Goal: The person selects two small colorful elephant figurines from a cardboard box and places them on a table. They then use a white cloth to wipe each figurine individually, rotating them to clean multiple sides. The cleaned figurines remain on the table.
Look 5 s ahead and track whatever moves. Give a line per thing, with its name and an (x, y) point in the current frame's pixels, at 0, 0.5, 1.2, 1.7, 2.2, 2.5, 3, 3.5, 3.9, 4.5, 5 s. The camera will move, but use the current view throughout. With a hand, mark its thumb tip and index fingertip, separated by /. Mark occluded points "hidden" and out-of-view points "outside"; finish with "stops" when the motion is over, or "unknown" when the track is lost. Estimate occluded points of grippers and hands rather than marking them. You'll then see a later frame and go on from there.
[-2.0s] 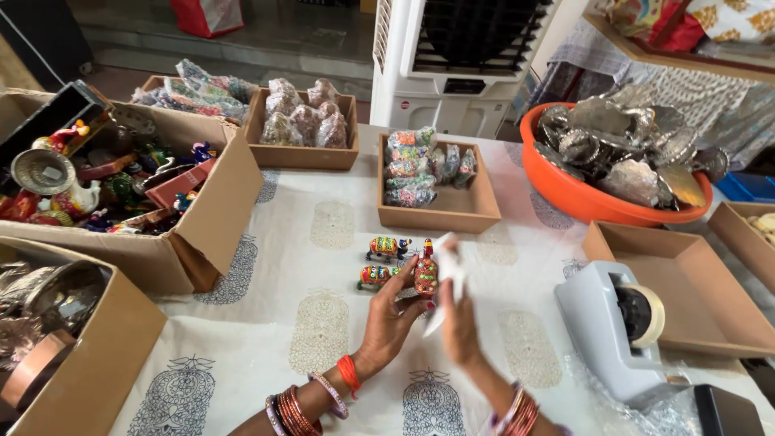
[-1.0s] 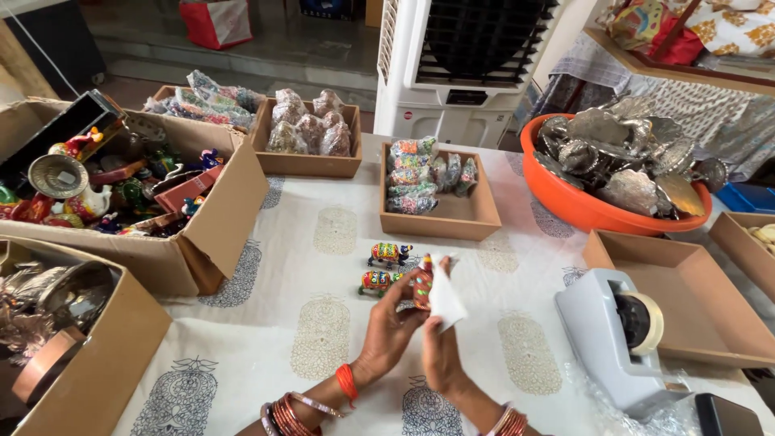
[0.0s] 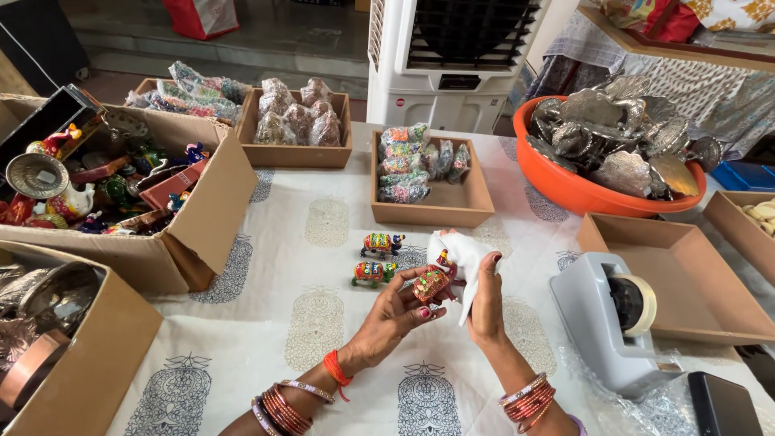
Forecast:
red painted elephant figurine: (432, 282) (419, 270) hidden hidden hidden hidden hidden hidden (421, 306) hidden hidden
white wiping cloth: (460, 259) (453, 274) (408, 297) (411, 291) (410, 285) (392, 285) (397, 284) (394, 286) (435, 267) (403, 300) (404, 292)
left hand: (430, 314)/(430, 269) (405, 286)/(404, 250) (376, 282)/(406, 269) (391, 307)/(408, 271) (399, 292)/(418, 280) (387, 280)/(411, 273) (391, 287)/(413, 278) (389, 282)/(413, 275) (398, 287)/(429, 280) (395, 291)/(417, 283) (396, 292)/(418, 284)
right hand: (498, 253)/(453, 236) (475, 271)/(441, 250) (382, 335)/(395, 272) (394, 327)/(400, 268) (398, 306)/(405, 257) (386, 313)/(394, 267) (389, 314)/(392, 273) (395, 305)/(395, 269) (456, 259)/(433, 269) (411, 304)/(413, 264) (404, 302)/(413, 260)

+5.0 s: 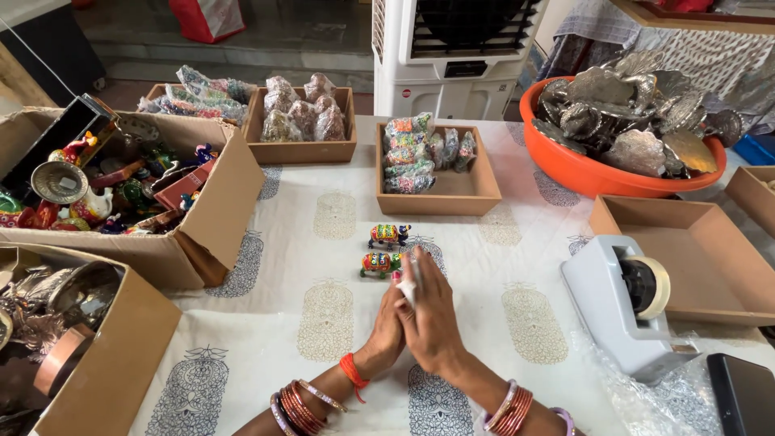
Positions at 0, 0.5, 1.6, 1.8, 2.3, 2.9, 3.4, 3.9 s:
red painted elephant figurine: hidden hidden (416, 298) (410, 287) (417, 274) (390, 267) (396, 276) (393, 275)
white wiping cloth: (408, 282) (406, 286) (419, 267) (410, 265) (417, 255) (403, 262) stops
left hand: (401, 282)/(423, 273) (403, 285)/(424, 274) (399, 277)/(418, 272) (396, 275)/(409, 273) (415, 279)/(418, 272) (401, 276)/(403, 269) stops
right hand: (408, 291)/(416, 249) (402, 295)/(410, 249) (414, 278)/(419, 248) (417, 275)/(405, 261) (439, 267)/(419, 259) (417, 285)/(415, 253) (408, 288)/(410, 250) (407, 287)/(409, 253)

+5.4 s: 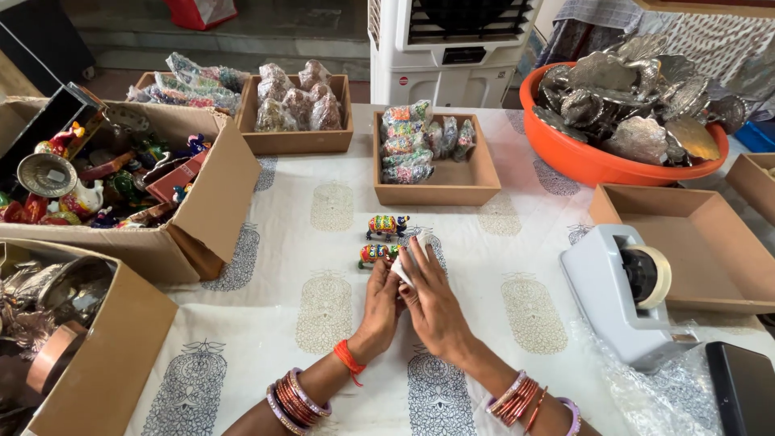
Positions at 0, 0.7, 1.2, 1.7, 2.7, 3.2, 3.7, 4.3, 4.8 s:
red painted elephant figurine: hidden (421, 268) (421, 262) (424, 278) (419, 277) (418, 273) (414, 269) (410, 262) (407, 257)
white wiping cloth: (401, 269) (441, 260) (439, 248) (423, 248) (425, 254) (435, 261) (433, 273) (430, 272) (423, 262)
left hand: (397, 268)/(405, 264) (403, 264)/(414, 262) (405, 264)/(408, 256) (418, 278)/(408, 268) (412, 275)/(402, 267) (412, 273)/(403, 265) (409, 268)/(400, 259) (407, 263)/(401, 252) (409, 267)/(392, 236)
right hand: (404, 285)/(404, 247) (459, 245)/(435, 230) (444, 261)/(424, 247) (443, 258)/(421, 248) (439, 266)/(423, 244) (441, 266)/(426, 245) (441, 267)/(414, 261) (440, 273)/(417, 264) (422, 278)/(425, 243)

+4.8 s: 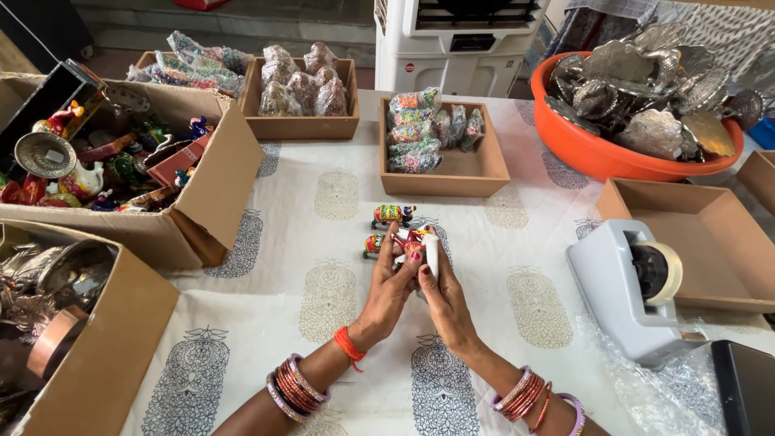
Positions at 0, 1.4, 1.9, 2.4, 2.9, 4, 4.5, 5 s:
red painted elephant figurine: (413, 247) (423, 256) (423, 257) (435, 268) (425, 261) (417, 245) (432, 256) (421, 247)
white wiping cloth: (430, 252) (434, 240) (436, 239) (440, 238) (436, 238) (430, 240) (439, 241) (431, 234)
left hand: (415, 257)/(397, 226) (415, 257)/(420, 241) (410, 251)/(419, 254) (421, 260)/(429, 260) (413, 259)/(424, 248) (417, 259)/(412, 230) (432, 276)/(423, 237) (427, 268)/(416, 228)
right hand: (429, 268)/(431, 234) (442, 261)/(436, 227) (446, 253)/(436, 224) (458, 249)/(436, 240) (439, 259)/(435, 228) (431, 267)/(427, 237) (449, 258)/(443, 232) (431, 265)/(428, 240)

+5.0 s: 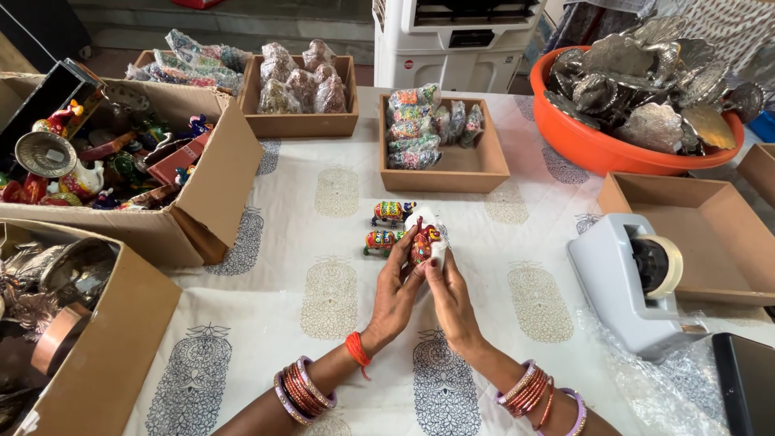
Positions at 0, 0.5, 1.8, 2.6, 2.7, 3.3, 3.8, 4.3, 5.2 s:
red painted elephant figurine: (421, 245) (417, 235) (417, 239) (392, 235) (395, 237) (413, 255) (424, 249) (421, 255) (414, 277)
white wiping cloth: (431, 231) (439, 247) (430, 235) (408, 246) (413, 243) (427, 234) (432, 219) (435, 221) (428, 229)
left hand: (427, 265)/(416, 226) (422, 255)/(410, 217) (416, 257)/(408, 222) (393, 243)/(393, 222) (398, 248)/(401, 228) (412, 261)/(410, 236) (417, 263)/(418, 240) (414, 262)/(421, 246) (407, 261)/(421, 253)
right hand: (431, 263)/(428, 238) (442, 260)/(426, 240) (435, 258)/(432, 226) (403, 295)/(406, 257) (404, 294)/(409, 255) (420, 277)/(422, 240) (431, 256)/(433, 224) (431, 258)/(431, 227) (422, 265)/(425, 230)

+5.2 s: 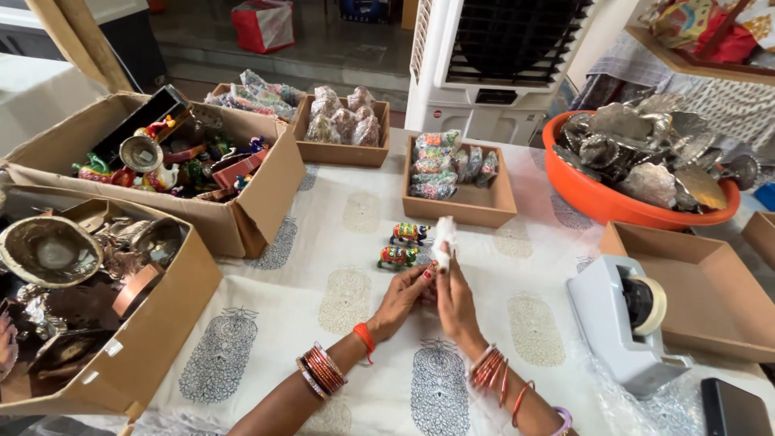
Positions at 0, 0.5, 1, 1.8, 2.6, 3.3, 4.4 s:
red painted elephant figurine: (429, 285) (429, 284) (439, 291) hidden hidden hidden (443, 237)
white wiping cloth: (444, 241) (444, 241) (459, 236) (441, 247) (465, 242) (455, 247) (439, 259)
left hand: (424, 270)/(437, 266) (421, 268)/(434, 274) (438, 268)/(449, 267) (428, 250)/(438, 245) (456, 261)/(467, 260) (449, 251)/(461, 252) (445, 248)/(453, 242)
right hand: (437, 272)/(442, 242) (437, 270)/(442, 241) (445, 264)/(453, 239) (434, 276)/(439, 245) (469, 255)/(475, 228) (453, 275)/(456, 245) (434, 278)/(449, 240)

